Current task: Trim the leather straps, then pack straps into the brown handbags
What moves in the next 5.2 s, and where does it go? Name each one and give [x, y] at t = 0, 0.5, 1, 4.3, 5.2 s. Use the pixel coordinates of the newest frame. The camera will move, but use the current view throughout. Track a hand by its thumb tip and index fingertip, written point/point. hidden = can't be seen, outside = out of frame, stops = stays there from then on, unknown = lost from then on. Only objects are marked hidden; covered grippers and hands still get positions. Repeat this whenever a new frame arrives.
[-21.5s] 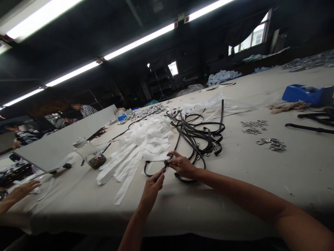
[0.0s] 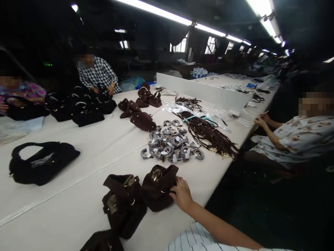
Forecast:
brown handbag: [142, 121] [142, 121] [142, 121] hidden [180, 199]
right hand: [171, 194]/[171, 192] [179, 198]/[171, 201] [169, 156]/[169, 152] [197, 165]/[192, 158] [173, 153]/[173, 150]

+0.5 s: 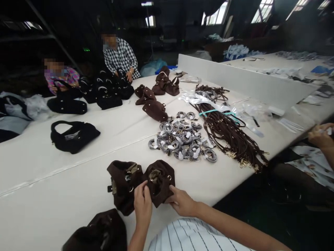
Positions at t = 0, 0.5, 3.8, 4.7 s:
brown handbag: [155, 110] [155, 110] hidden [182, 194]
right hand: [175, 201]/[166, 202] [175, 153]/[175, 149] [202, 173]/[198, 163] [179, 150]/[181, 146]

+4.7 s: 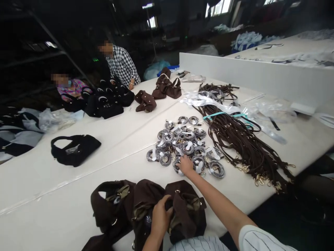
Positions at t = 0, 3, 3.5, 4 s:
brown handbag: [147, 103] [148, 112] [147, 151] hidden
right hand: [179, 163]/[181, 159] [156, 98]/[152, 98] [157, 127]/[154, 126] unknown

